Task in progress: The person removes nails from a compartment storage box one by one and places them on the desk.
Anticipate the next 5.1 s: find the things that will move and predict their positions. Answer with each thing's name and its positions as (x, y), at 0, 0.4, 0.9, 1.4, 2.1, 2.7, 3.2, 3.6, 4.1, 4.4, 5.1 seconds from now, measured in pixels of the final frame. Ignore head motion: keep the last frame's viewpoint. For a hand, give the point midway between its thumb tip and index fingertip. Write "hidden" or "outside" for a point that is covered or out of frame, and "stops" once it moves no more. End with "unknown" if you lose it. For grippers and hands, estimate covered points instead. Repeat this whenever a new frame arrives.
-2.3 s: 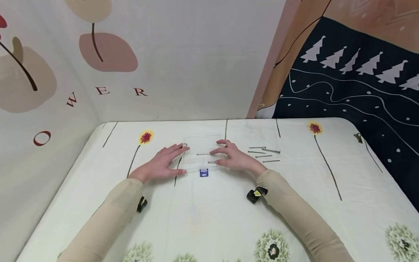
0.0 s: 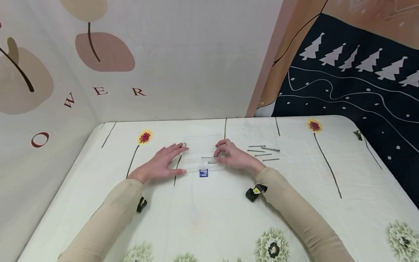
long steel nail: (208, 157) (209, 157) (213, 154) (226, 150) (244, 148) (259, 151) (269, 156) (273, 157) (277, 156) stops
right hand: (210, 160) (211, 156) (214, 152) (226, 146) (245, 145) (260, 148) (270, 152) (275, 153) (279, 150) (276, 149) (256, 152)

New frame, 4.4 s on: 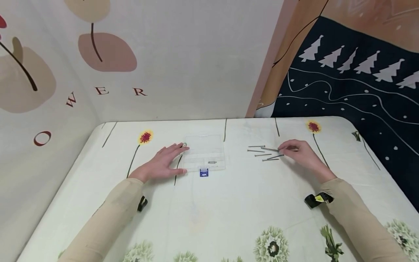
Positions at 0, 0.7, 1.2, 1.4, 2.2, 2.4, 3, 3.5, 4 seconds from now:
right hand: (275, 150) (256, 152) (236, 156) (229, 158) (211, 165) (211, 166) (214, 169) (211, 169) (214, 170)

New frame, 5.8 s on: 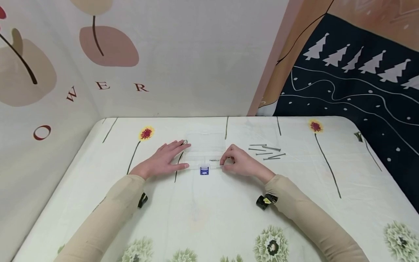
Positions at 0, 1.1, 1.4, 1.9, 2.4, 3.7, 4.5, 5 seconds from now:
short thin nail: (221, 164) (229, 159) (234, 158) (242, 158) (258, 157) (287, 158) stops
right hand: (216, 167) (223, 158) (228, 157) (238, 157) (253, 157) (284, 153) (276, 152) (262, 157)

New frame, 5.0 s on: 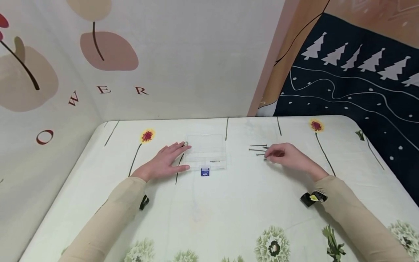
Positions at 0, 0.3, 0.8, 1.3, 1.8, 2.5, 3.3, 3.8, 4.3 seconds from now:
right hand: (262, 158) (252, 158) (236, 161) (223, 162) (217, 168) (216, 171) (217, 172) (217, 172) (216, 168)

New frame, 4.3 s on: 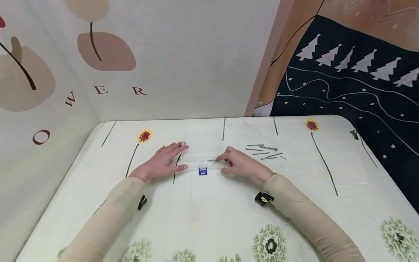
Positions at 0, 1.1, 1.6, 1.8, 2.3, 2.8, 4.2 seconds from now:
short thin nail: (215, 162) (214, 162) (214, 163) (212, 163) (212, 163) (213, 163) (238, 150)
right hand: (214, 167) (211, 168) (210, 169) (210, 168) (209, 166) (208, 165) (235, 149)

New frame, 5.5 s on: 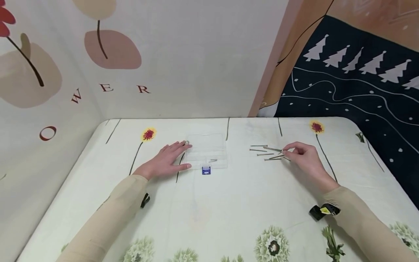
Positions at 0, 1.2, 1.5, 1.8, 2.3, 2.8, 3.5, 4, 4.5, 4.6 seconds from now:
short thin nail: (281, 154) (290, 160) stops
right hand: (278, 151) (289, 156) (289, 155) (285, 153) (272, 152) (246, 152) (221, 160) (211, 165) (210, 168) (211, 169)

